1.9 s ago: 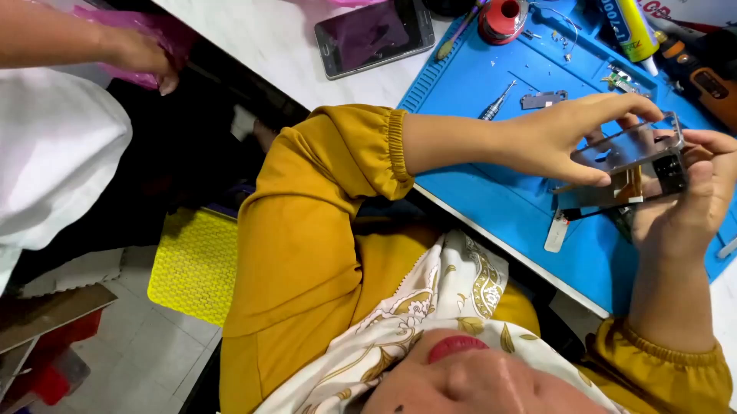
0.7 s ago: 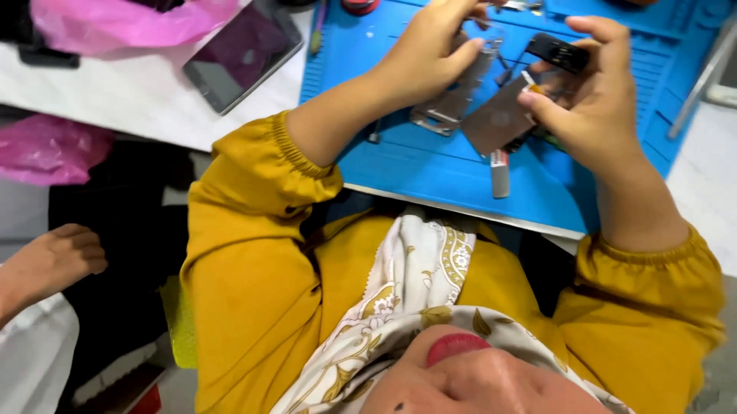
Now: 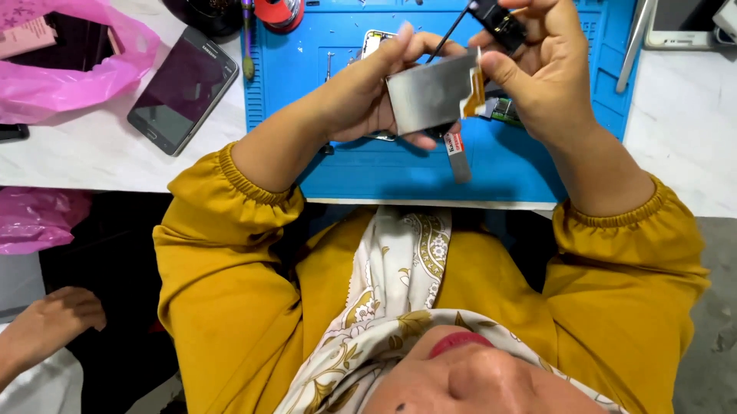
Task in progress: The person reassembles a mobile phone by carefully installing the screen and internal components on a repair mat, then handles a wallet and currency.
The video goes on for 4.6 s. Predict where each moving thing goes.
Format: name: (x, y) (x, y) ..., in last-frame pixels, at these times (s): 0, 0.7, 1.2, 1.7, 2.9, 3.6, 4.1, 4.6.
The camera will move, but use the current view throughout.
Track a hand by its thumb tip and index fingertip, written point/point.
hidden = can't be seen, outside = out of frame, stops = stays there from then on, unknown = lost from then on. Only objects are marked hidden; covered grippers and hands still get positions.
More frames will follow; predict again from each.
LCD panel with orange ribbon cable: (435, 94) (397, 27) (402, 30) (413, 30) (418, 39) (418, 39) (418, 41) (419, 50)
black-bordered front glass: (465, 48) (368, 28) (371, 29) (381, 30) (392, 22) (394, 20) (395, 21) (402, 23)
black phone back cover with stickers: (489, 87) (508, 67) (512, 24) (496, 31) (499, 31) (498, 31) (494, 30) (488, 33)
left hand: (410, 32)/(465, 60) (389, 34)/outside (389, 47)/(382, 5) (406, 31)/outside (414, 39)/outside (412, 40)/outside (415, 46)/outside (417, 52)/(424, 8)
right hand: (481, 57)/(508, 16) (513, 96)/(506, 38) (547, 14)/(552, 14) (540, 19)/outside (527, 20)/outside (520, 21)/outside (500, 33)/(509, 7) (484, 51)/(497, 19)

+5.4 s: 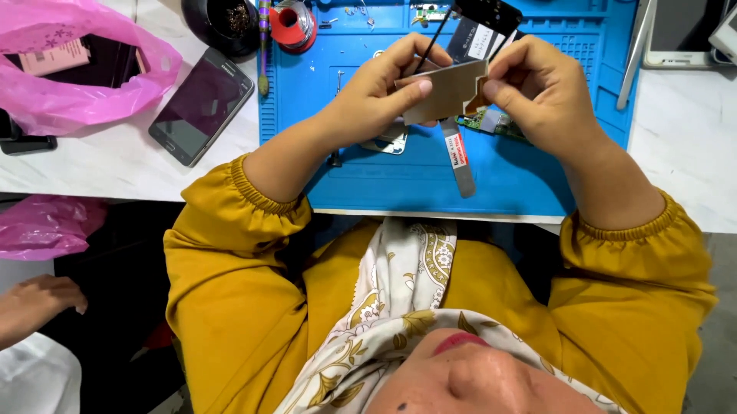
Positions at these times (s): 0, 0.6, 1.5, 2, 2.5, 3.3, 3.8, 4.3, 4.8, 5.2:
silver metal phone frame: (388, 129) (388, 129) (388, 129) (388, 129) (388, 129) (397, 103) (408, 107) (416, 103) (363, 72) (377, 85)
LCD panel with orange ribbon cable: (443, 92) (531, 75) (581, 30) (569, 38) (550, 52) (460, 149) (460, 177) stops
black-bordered front glass: (463, 48) (421, 37) (367, 29) (376, 46) (438, 126) (425, 146) (435, 140) (465, 106) (518, 94) (489, 71)
left hand: (432, 84)/(444, 67) (416, 49)/(415, 43) (377, 32)/(360, 33) (384, 20)/(393, 10) (433, 122)/(463, 80) (380, 52)/(397, 39) (424, 71)/(429, 61) (406, 85)/(445, 42) (385, 38)/(382, 26) (354, 12)/(440, 25)
right hand: (485, 85)/(493, 78) (542, 51)/(548, 37) (594, 23)/outside (586, 21)/outside (558, 31)/outside (452, 134)/(459, 115) (451, 134)/(455, 90) (490, 83)/(501, 61) (555, 20)/(553, 28) (523, 64)/(539, 19)

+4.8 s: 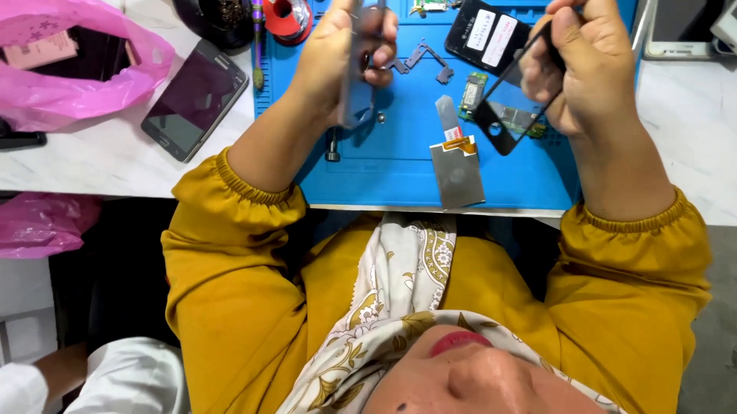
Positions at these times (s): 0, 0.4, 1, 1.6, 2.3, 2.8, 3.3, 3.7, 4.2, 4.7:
silver metal phone frame: (362, 63) (377, 76) (418, 107) (431, 111) (445, 129) (408, 151) (405, 123) (399, 85) (449, 128) (433, 137)
LCD panel with orange ribbon cable: (457, 173) (457, 173) (457, 173) (457, 173) (457, 173) (476, 168) (485, 112) (495, 49) (558, 43) (536, 84)
black-bordered front glass: (521, 86) (491, 62) (440, 115) (457, 118) (533, 93) (567, 82) (566, 67) (566, 51) (564, 22) (564, 22)
left hand: (384, 29)/(381, 16) (353, 0)/(441, 14) (409, 45)/(470, 54) (426, 65)/(470, 53) (439, 139)/(461, 125) (455, 223)/(489, 186) (453, 116)/(477, 104) (408, 26)/(432, 17) (459, 154)/(450, 91) (389, 143)/(444, 107)
right hand: (559, 9)/(556, 17) (526, 55)/(542, 8) (457, 98)/(476, 69) (464, 100)/(473, 75) unknown

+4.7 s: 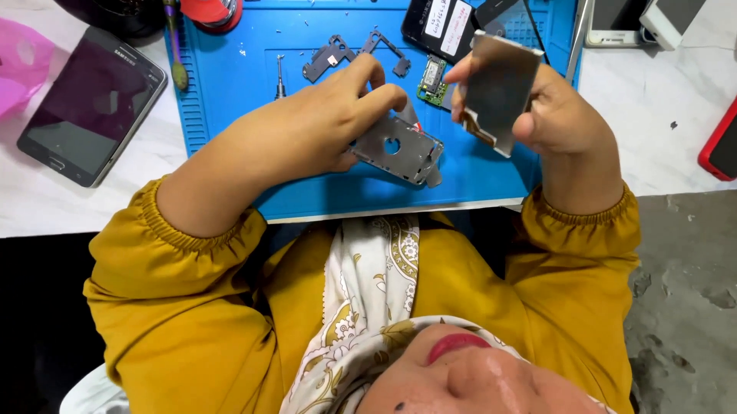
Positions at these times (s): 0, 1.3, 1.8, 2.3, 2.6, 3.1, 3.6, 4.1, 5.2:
silver metal phone frame: (395, 147) (413, 134) (413, 134) (431, 136) (455, 122) (477, 130) (471, 131) (473, 124) (437, 145)
LCD panel with orange ribbon cable: (500, 92) (483, 95) (499, 103) (522, 96) (551, 123) (570, 168) (543, 157) (579, 137) (507, 136)
left hand: (345, 153)/(402, 113) (381, 155)/(443, 131) (383, 152)/(452, 132) (404, 160)/(459, 98) (428, 156)/(443, 123) (435, 171)/(435, 177) (429, 176)/(432, 186) (429, 179)/(419, 136) (412, 138)/(418, 65)
right hand: (523, 131)/(454, 78) (501, 136)/(442, 83) (537, 136)/(449, 94) (513, 165)/(486, 77) (502, 185)/(534, 76) (489, 203)/(586, 118) (474, 190)/(554, 109) (520, 197)/(578, 78) (460, 160)/(511, 126)

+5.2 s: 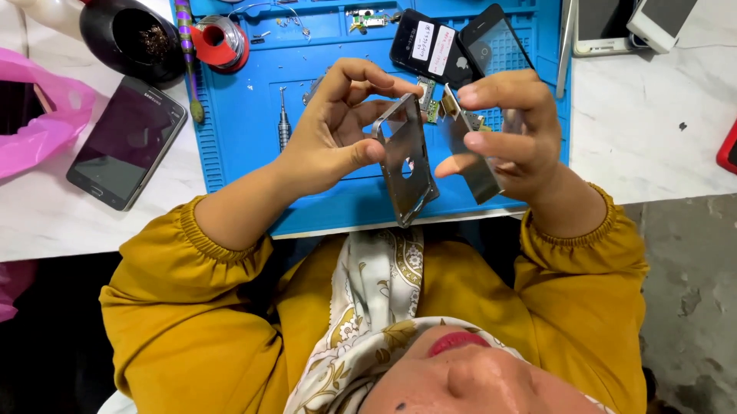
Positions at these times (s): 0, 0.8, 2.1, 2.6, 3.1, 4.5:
silver metal phone frame: (405, 159) (421, 157) (386, 161) (387, 156) (384, 153) (376, 131)
LCD panel with orange ribbon cable: (471, 147) (467, 156) (440, 182) (423, 194) (421, 190) (473, 126)
left hand: (378, 154)/(385, 90) (418, 211)/(413, 143) (365, 100)/(398, 93) (363, 94)/(399, 92) (363, 92)/(396, 89) (337, 123)/(353, 76)
right hand: (438, 172)/(475, 138) (440, 212)/(461, 116) (422, 175)/(439, 202) (418, 193)/(424, 204) (421, 191)/(420, 203) (482, 172)/(452, 96)

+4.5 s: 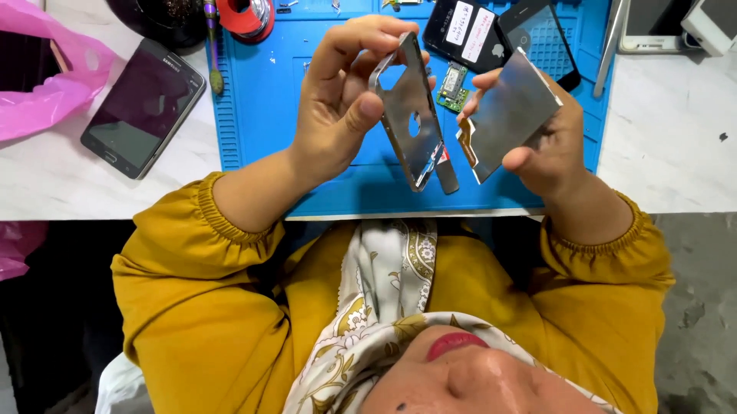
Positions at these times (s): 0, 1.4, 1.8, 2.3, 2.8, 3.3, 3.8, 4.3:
silver metal phone frame: (409, 113) (438, 142) (435, 118) (397, 97) (428, 65) (387, 76) (398, 114) (392, 107)
LCD panel with orange ribbon cable: (509, 115) (476, 121) (496, 85) (489, 104) (527, 77) (449, 161) (494, 91) (503, 92)
left hand: (368, 100)/(389, 48) (426, 188)/(420, 121) (406, 74)/(397, 89) (386, 49)/(381, 62) (377, 82)/outside (428, 116)/(405, 14) (408, 166)/(447, 107) (415, 137)/(441, 89)
right hand: (514, 166)/(488, 81) (476, 169)/(458, 102) (520, 91)/(462, 74) (514, 114)/(455, 88) (540, 110)/(489, 60) (438, 207)/(435, 134) (502, 125)/(473, 64) (517, 118)/(475, 64)

